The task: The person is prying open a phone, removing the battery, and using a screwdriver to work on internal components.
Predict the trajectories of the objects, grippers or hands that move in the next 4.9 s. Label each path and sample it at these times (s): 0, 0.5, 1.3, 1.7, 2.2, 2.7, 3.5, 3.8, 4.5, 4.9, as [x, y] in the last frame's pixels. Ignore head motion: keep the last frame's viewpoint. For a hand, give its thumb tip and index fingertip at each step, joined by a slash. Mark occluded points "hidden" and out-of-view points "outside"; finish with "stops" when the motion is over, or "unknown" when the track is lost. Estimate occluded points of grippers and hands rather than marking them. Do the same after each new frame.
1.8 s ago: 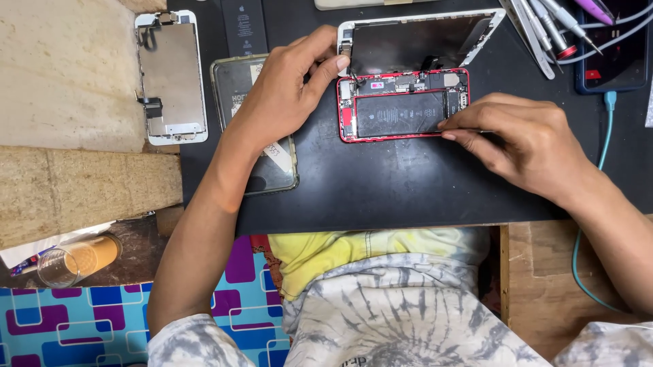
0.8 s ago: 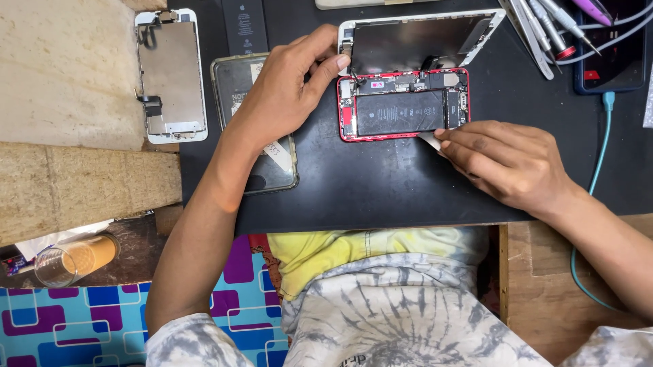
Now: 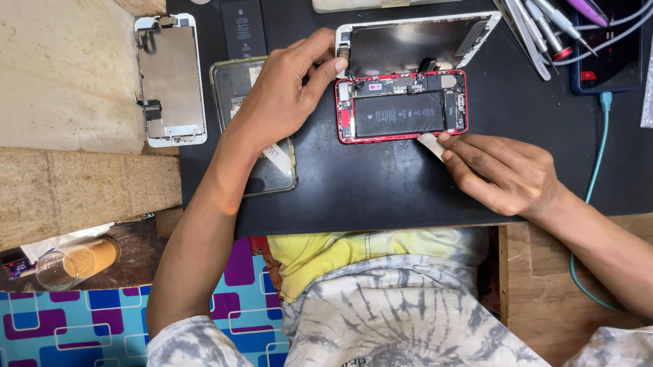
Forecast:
black phone battery: [398, 114] [398, 114] [398, 114] [398, 114] [398, 114] [397, 113] [520, 86] [510, 91] stops
flat metal pry tool: [437, 149] [441, 131] hidden hidden [421, 147] [421, 138] [585, 108] [575, 113] [563, 94] [559, 93]
right hand: [444, 150]/[455, 163] [449, 141]/[458, 141] [449, 135]/[448, 135] [446, 137]/[442, 128] [431, 146]/[449, 154] [434, 129]/[440, 140] [555, 101]/[584, 112] [543, 104]/[567, 113] [552, 89]/[551, 89] [537, 95]/[549, 76]

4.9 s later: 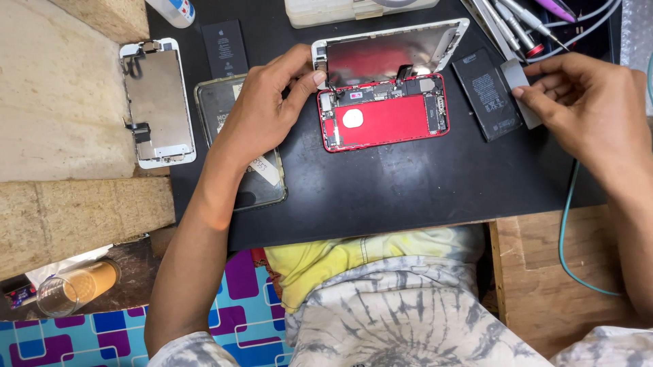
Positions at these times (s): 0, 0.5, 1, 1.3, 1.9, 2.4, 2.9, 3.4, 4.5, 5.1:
black phone battery: [487, 95] [486, 95] [475, 116] stops
flat metal pry tool: [521, 94] [503, 89] stops
right hand: [513, 93]/[523, 74] [478, 139]/[507, 93] [452, 139]/[473, 99] [429, 144]/[430, 135] [423, 136]/[425, 128] [416, 85]/[405, 89] [415, 91]/[400, 90] [415, 96]/[397, 92] [417, 85]/[396, 92] [407, 86]/[396, 93]

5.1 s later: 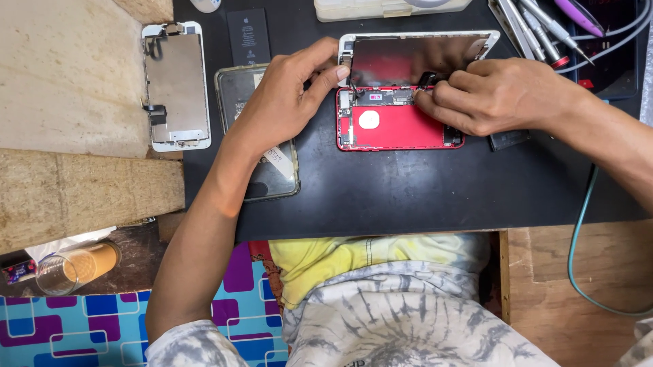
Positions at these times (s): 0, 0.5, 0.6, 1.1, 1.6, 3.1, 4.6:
right hand: [435, 86]/[423, 92] [440, 88]/[427, 93] [444, 88]/[428, 90] [441, 91]/[427, 91] [443, 79]/[428, 88] [382, 99]/[371, 109] [356, 95]/[362, 89]

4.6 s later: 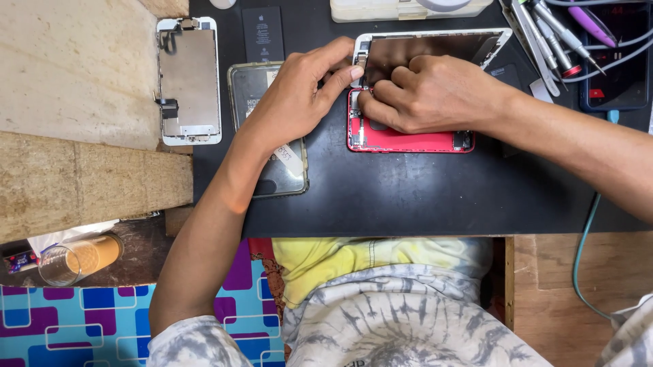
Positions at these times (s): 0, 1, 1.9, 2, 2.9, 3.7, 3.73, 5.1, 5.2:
red phone body: [410, 121] [413, 120] [422, 116] [422, 119] [415, 142] [412, 137] stops
white phone screen assembly: [428, 55] [419, 33] [333, 112] [333, 112] [346, 131] [346, 135] [346, 135] [355, 137] [355, 137]
left hand: [360, 66]/[331, 78] [340, 48]/[349, 43] [322, 48]/[326, 65] [322, 48]/[329, 60] [347, 85]/[348, 62] [345, 92]/[347, 66] [344, 92]/[347, 66] [360, 120]/[357, 76] [363, 127]/[361, 89]
right hand: [369, 95]/[375, 89] [455, 161]/[480, 99] [424, 172]/[482, 104] [423, 177]/[475, 114] [410, 224]/[459, 144] [430, 210]/[449, 121] [430, 212]/[452, 112] [453, 188]/[469, 64] [492, 130]/[523, 61]

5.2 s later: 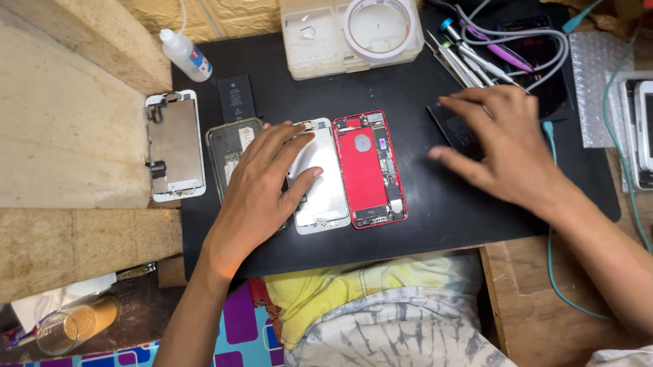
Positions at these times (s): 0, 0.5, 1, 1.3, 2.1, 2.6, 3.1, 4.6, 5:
white phone screen assembly: [317, 175] [317, 175] [317, 175] [317, 175] [317, 175] [317, 175] [317, 175] [300, 179] [280, 134]
black phone battery: [460, 131] [456, 131] [519, 129] [437, 149] [410, 116] stops
left hand: [317, 168]/[312, 137] [353, 140]/[347, 115] [341, 130]/[334, 107] [338, 131]/[333, 111] [330, 130]/[326, 110] [324, 126]/[324, 110] [313, 142]/[314, 113] [310, 152]/[300, 101] [256, 103]/[251, 78]
right hand: [433, 156]/[444, 98] [447, 152]/[463, 110] [511, 154]/[532, 120] [430, 171]/[451, 141] [398, 131]/[420, 107] [487, 72]/[489, 65] [385, 186]/[394, 161] [353, 195]/[365, 154] [335, 212]/[362, 130]

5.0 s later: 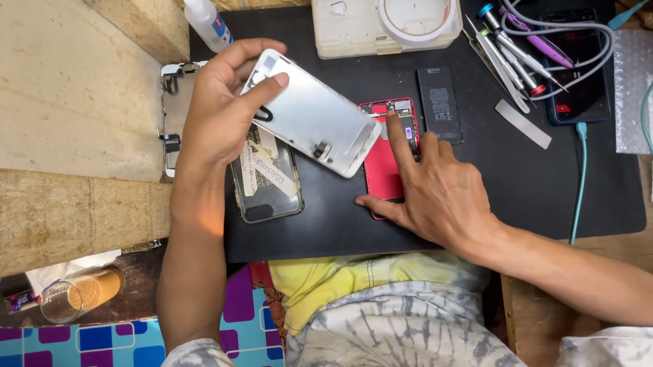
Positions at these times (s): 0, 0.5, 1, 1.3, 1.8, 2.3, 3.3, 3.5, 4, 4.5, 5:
red phone body: [393, 158] [379, 178] [375, 184] [374, 181] [375, 181] [375, 181] [375, 181] [375, 181] [375, 181] [376, 181] [384, 163]
white phone screen assembly: [311, 112] [313, 88] [326, 88] [329, 83] [339, 87] [342, 90] [341, 85] stops
black phone battery: [440, 105] [440, 105] [440, 105] [440, 105] [440, 105] [442, 98] [442, 86] stops
left hand: [288, 77]/[284, 50] [280, 69]/[264, 50] [291, 71]/[280, 57] [326, 88]/[288, 42] [325, 125]/[308, 65] [322, 125]/[312, 73] [321, 118]/[300, 85] stops
right hand: [356, 199]/[394, 115] [390, 218]/[381, 151] [398, 215]/[376, 163] [399, 211]/[380, 158] [452, 163]/[438, 56] [452, 146]/[448, 74] [455, 131]/[459, 88] [455, 129]/[460, 87] [454, 128]/[460, 88] [409, 216]/[416, 159] [419, 196]/[436, 154]

